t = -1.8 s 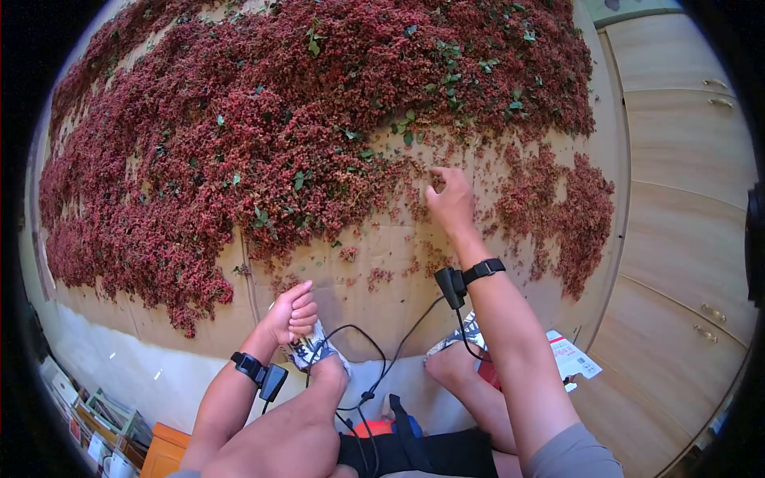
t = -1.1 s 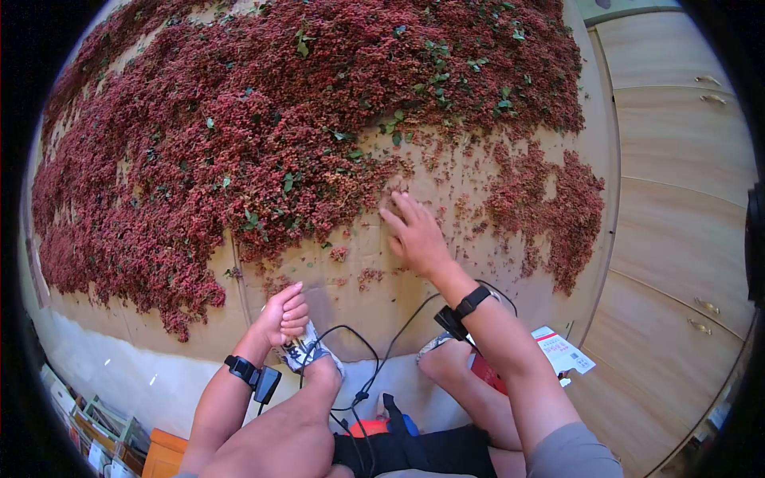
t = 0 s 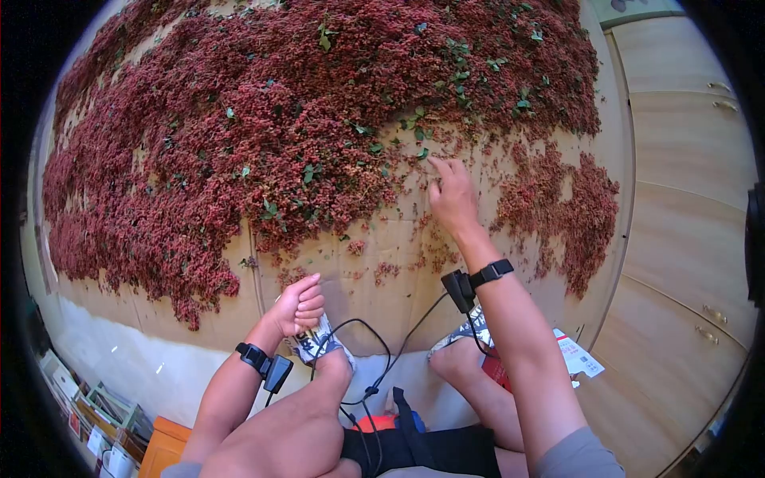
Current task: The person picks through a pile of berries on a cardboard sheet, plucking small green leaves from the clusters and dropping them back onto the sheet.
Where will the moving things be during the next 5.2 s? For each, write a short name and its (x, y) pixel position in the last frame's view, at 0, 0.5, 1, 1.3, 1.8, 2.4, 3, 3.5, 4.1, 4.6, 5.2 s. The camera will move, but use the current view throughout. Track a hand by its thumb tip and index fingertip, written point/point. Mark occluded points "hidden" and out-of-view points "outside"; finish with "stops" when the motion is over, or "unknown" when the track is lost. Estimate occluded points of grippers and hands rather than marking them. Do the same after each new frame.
bunch of green leaves: hidden hidden hidden hidden (307, 302) (324, 294) (318, 303) (335, 297) (317, 301) stops
right hand: (436, 180)/(434, 165) (418, 167)/(413, 162) (413, 179)/(416, 173) (406, 178)/(406, 172) (419, 183)/(419, 182) (360, 272)/(361, 271) (436, 233)/(432, 237) (372, 255)/(374, 248) (399, 215)/(404, 211) (372, 227)/(376, 224) (339, 276)/(341, 266)

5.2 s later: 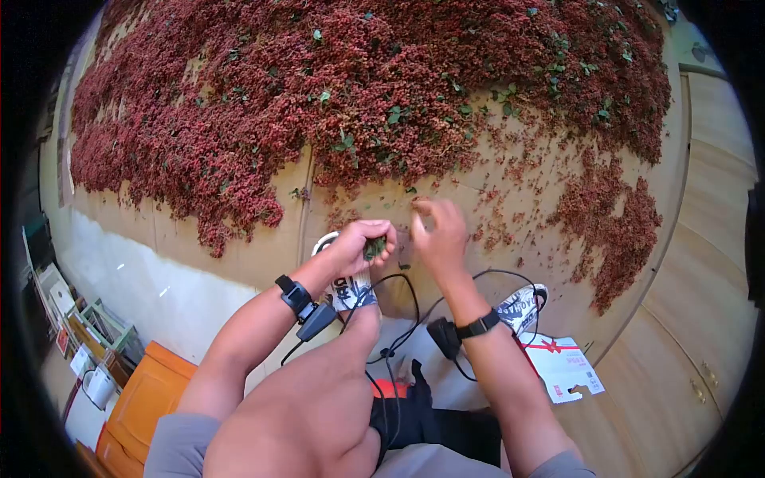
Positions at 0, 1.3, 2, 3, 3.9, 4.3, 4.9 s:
bunch of green leaves: (374, 247) (319, 217) (376, 254) hidden hidden hidden (387, 253)
berry sprig with green leaves: hidden hidden hidden hidden (396, 205) (410, 229) (447, 224)
left hand: (385, 223)/(392, 237) (324, 189)/(329, 205) (394, 228)/(401, 248) (374, 212)/(359, 237) (380, 214)/(360, 236) (379, 216)/(357, 236) (406, 222)/(400, 250)
right hand: (404, 228)/(409, 218) (406, 238)/(408, 237) (397, 270)/(405, 264) (560, 222)/(569, 210) (437, 237)/(434, 218) (419, 253)/(414, 234) (475, 197)/(474, 194)

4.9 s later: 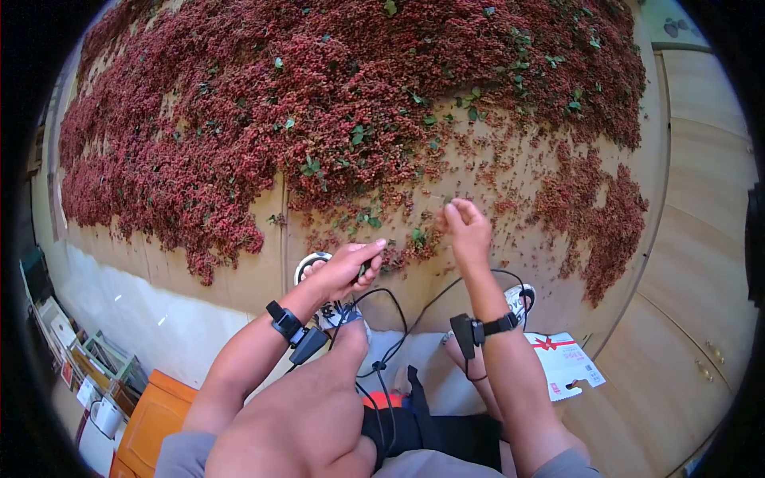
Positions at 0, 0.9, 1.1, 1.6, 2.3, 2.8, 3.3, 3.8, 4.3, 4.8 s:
left hand: (378, 239)/(375, 267) (370, 230)/(396, 242) (370, 231)/(398, 244) (374, 252)/(394, 247) (390, 264)/(390, 267) (389, 261)/(391, 265) (390, 274)/(390, 278) (380, 237)/(394, 243) (385, 240)/(397, 245) (388, 250)/(391, 252)
right hand: (446, 206)/(445, 204) (442, 227)/(443, 225) (385, 269)/(387, 259) (401, 261)/(403, 253) (402, 270)/(403, 264) (399, 270)/(402, 260) (445, 237)/(448, 232) (392, 263)/(400, 250) (392, 254)/(402, 245) (400, 259)/(403, 254)

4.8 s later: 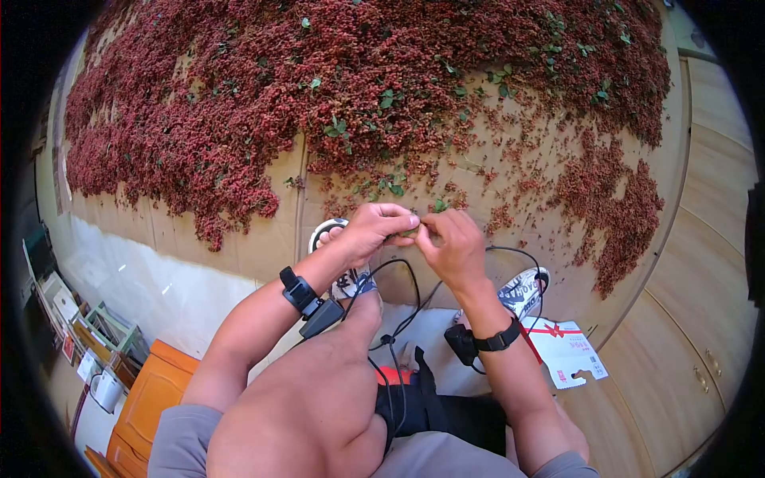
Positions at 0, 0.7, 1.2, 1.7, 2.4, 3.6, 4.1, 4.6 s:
bunch of green leaves: (390, 237) (386, 245) (394, 254) (385, 253) stops
berry sprig with green leaves: (440, 206) (440, 206) (440, 206) (440, 206) (440, 206) (414, 240) (424, 229) (414, 232)
left hand: (413, 219)/(415, 222) (410, 236)/(415, 242) (414, 247)/(413, 256) (396, 242)/(391, 255) (414, 215)/(426, 234) (412, 216)/(426, 238) (416, 228)/(423, 234) (412, 234)/(418, 239)
right hand: (425, 229)/(429, 223) (442, 229)/(433, 203) (429, 254)/(430, 252) (481, 171)/(488, 162) (417, 249)/(417, 240) (422, 247)/(422, 245) (432, 232)/(430, 231) (419, 247)/(421, 229)

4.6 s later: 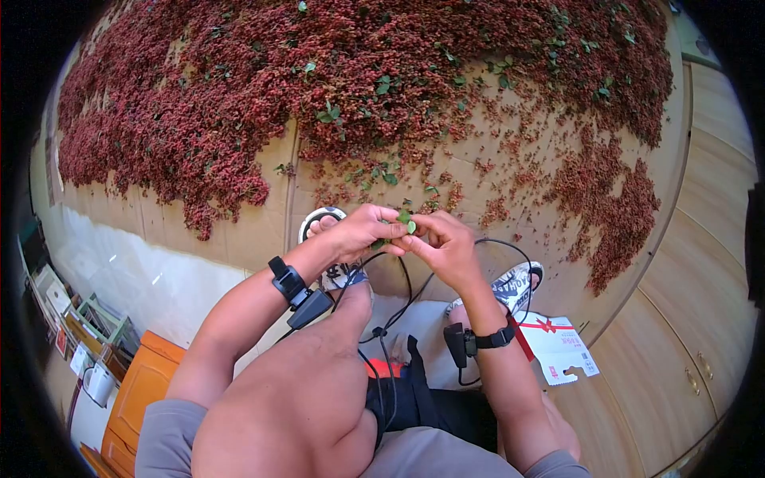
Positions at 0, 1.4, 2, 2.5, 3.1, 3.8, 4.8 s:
berry sprig with green leaves: (408, 222) (412, 234) (411, 233) (415, 237) hidden hidden hidden
left hand: (406, 225)/(412, 230) (408, 234)/(408, 240) (403, 225)/(405, 231) (411, 235)/(410, 240) (407, 252)/(405, 254) (403, 223)/(402, 242) (403, 206)/(409, 226)
right hand: (412, 238)/(415, 219) (419, 242)/(424, 233) (420, 243)/(424, 235) (421, 245)/(425, 235) (442, 226)/(444, 220) (452, 208)/(455, 206) (426, 205)/(432, 205)

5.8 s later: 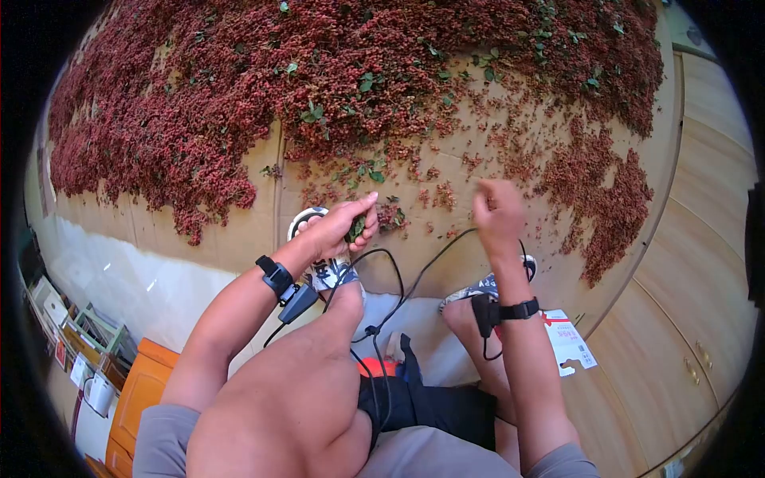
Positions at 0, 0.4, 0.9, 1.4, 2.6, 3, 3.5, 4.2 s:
left hand: (373, 197)/(367, 224) (371, 207)/(373, 225) (383, 203)/(384, 228) (372, 195)/(364, 219) (383, 203)/(386, 223) (382, 207)/(385, 230) (379, 197)/(362, 223) (389, 212)/(386, 219)
right hand: (480, 196)/(484, 183) (406, 217)/(413, 213) (397, 228)/(395, 219) (408, 202)/(410, 195) (413, 212)/(415, 207) (374, 245)/(374, 233) (397, 206)/(404, 201) (398, 216)/(401, 211)

